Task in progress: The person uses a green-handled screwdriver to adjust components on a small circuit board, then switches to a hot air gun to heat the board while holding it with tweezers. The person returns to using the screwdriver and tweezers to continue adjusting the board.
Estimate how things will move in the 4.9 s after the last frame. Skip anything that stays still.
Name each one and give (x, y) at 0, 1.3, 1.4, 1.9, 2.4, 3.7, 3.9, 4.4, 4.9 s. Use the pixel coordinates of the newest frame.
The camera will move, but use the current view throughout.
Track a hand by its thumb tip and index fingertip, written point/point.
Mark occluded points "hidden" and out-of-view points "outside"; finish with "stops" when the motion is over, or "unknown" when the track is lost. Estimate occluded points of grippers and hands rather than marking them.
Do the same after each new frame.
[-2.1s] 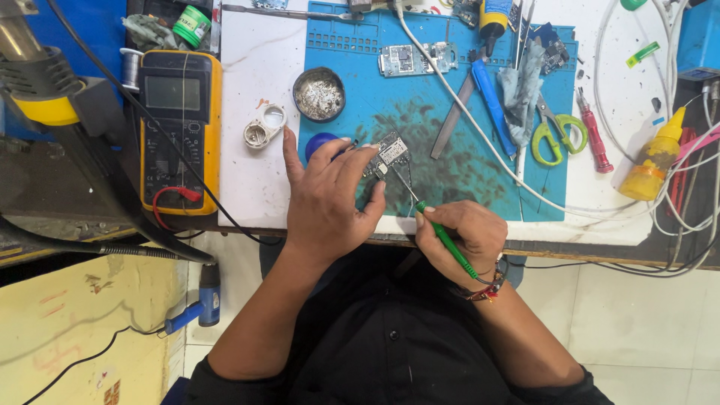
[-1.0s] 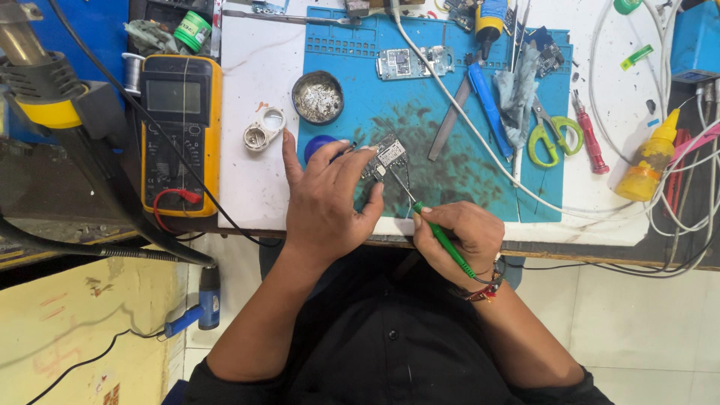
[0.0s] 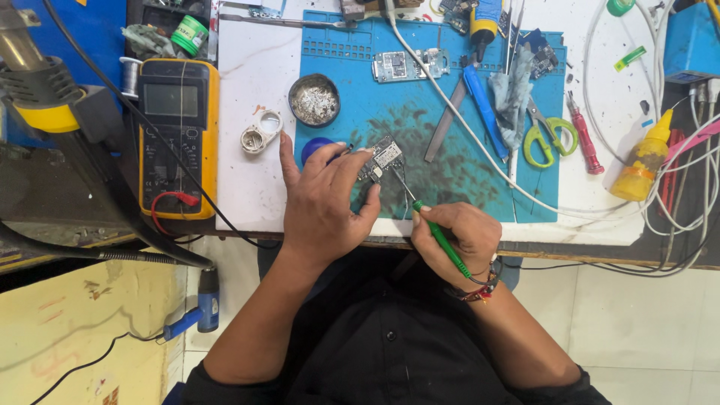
green-handled screwdriver-like tool: (438, 235) (453, 238) (449, 237) (442, 227) (443, 227) (442, 227) (442, 227) (449, 227) (452, 231)
small dark circuit board: (381, 159) (388, 172) stops
left hand: (375, 188)/(366, 152) (386, 194)/(369, 156) (389, 194)/(372, 157) (386, 192)/(373, 160) (386, 191)/(373, 161) (386, 190)/(374, 163) (386, 190)/(374, 163) (388, 189)/(373, 164) (390, 205)/(370, 149)
right hand: (418, 213)/(426, 211) (432, 214)/(444, 209) (428, 212)/(440, 209) (422, 205)/(430, 203) (422, 205)/(431, 203) (422, 206)/(431, 204) (421, 206)/(430, 204) (431, 203)/(439, 199) (433, 207)/(443, 202)

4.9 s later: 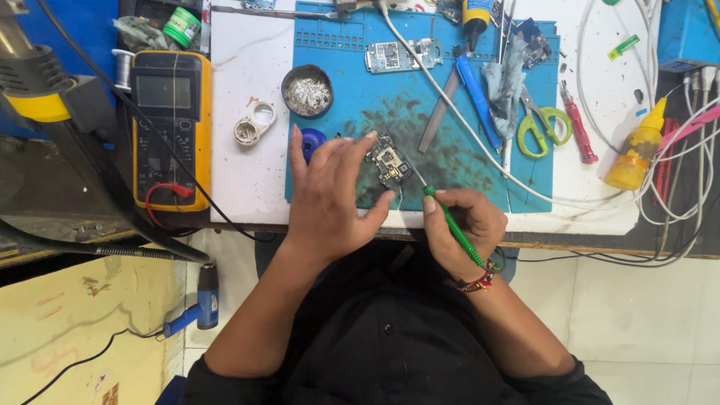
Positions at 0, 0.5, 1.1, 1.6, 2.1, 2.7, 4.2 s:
green-handled screwdriver-like tool: (450, 222) (438, 230) (438, 230) (438, 230) (465, 224) (469, 225) (445, 233)
left hand: (388, 196)/(368, 139) (379, 190)/(366, 173) (382, 189)/(373, 174) (381, 188)/(372, 172) (375, 176)/(397, 133) (386, 176)/(393, 130) (384, 182)/(369, 150)
right hand: (431, 198)/(442, 193) (415, 208)/(426, 206) (414, 209)/(426, 207) (415, 208)/(425, 206) (448, 202)/(459, 195) (453, 205)/(467, 194) (426, 211)/(437, 209)

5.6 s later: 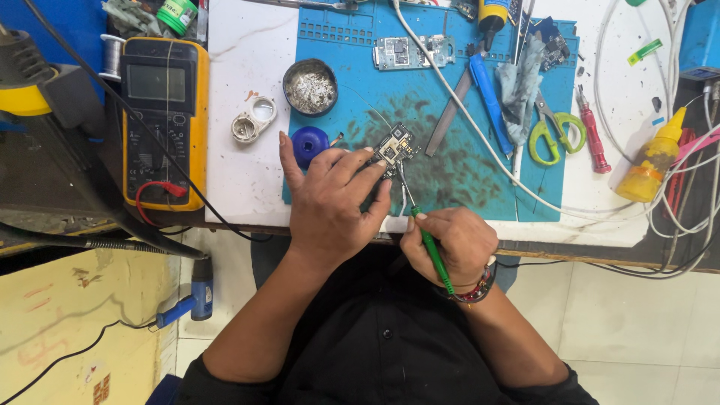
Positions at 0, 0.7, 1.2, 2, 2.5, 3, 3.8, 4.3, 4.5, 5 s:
green-handled screwdriver-like tool: (429, 242) (430, 244) (437, 240) (439, 240) stops
left hand: (387, 184)/(380, 166) (387, 184)/(381, 168) (387, 184)/(381, 168) (386, 183)/(380, 167) (386, 182)/(380, 166) (386, 182)/(380, 165) (379, 177)/(378, 148) stops
right hand: (411, 220)/(423, 217) (412, 220)/(424, 217) (418, 216)/(431, 217) (418, 214)/(432, 214) (418, 213)/(433, 215) (427, 212)/(439, 212) (424, 211)/(434, 211) stops

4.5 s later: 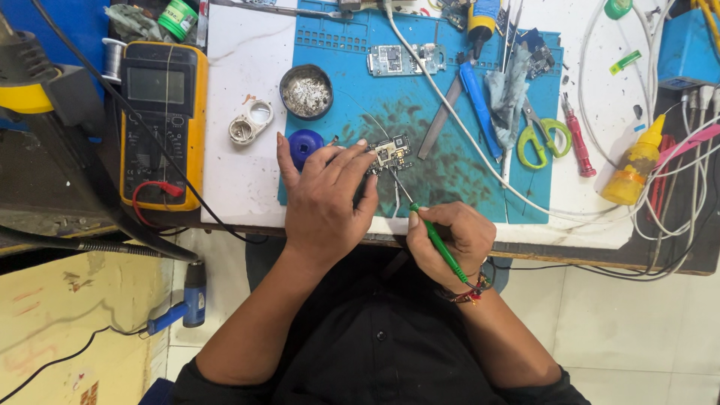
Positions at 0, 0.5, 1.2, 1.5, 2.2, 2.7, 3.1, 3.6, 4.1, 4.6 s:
green-handled screwdriver-like tool: (434, 236) (435, 235) (436, 236) (443, 239) outside outside outside outside hidden hidden
small dark circuit board: (388, 154) (389, 153) (389, 152) (391, 154) (415, 160) (415, 162) (408, 164) (404, 162) (384, 174) (385, 147)
metal tweezers: (514, 30) (514, 30) (514, 30) (514, 30) (514, 30) (514, 30) (514, 30) (510, 24) (540, 69) (579, 127)
left hand: (373, 179)/(370, 155) (371, 179)/(370, 155) (373, 178)/(372, 154) (374, 179)/(373, 155) (382, 180)/(384, 153) (381, 181)/(383, 155) (398, 181)/(376, 140) (395, 177)/(378, 142) (388, 205)/(378, 181) (107, 180)/(101, 181)
right hand: (415, 213)/(425, 211) (414, 213)/(424, 212) (416, 212)/(425, 211) (422, 213)/(433, 214) outside outside outside (508, 38)/(535, 31) outside (580, 141)/(631, 119)

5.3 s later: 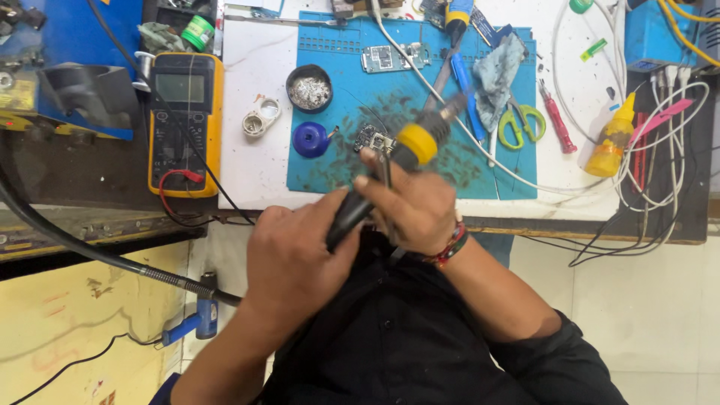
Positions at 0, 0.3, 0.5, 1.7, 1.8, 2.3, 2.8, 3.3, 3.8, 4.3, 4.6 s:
black and yellow hot air gun: (415, 144) (434, 110) (356, 160) (346, 83) (346, 87) (344, 90) (346, 92) stops
metal tweezers: (388, 180) (410, 160) (341, 208) (438, 178) (444, 192) (450, 183) stops
left hand: (357, 230)/(342, 194) (361, 242)/(358, 222) (301, 255)/(276, 192) outside/(336, 26) outside/(335, 25) outside/(330, 35) outside/(340, 34) outside/(347, 35) stops
right hand: (369, 196)/(363, 180) (367, 158)/(384, 128) (334, 226)/(324, 209) (422, 166)/(431, 140) (416, 168)/(417, 150) (421, 172)/(424, 154) (414, 174)/(419, 159) stops

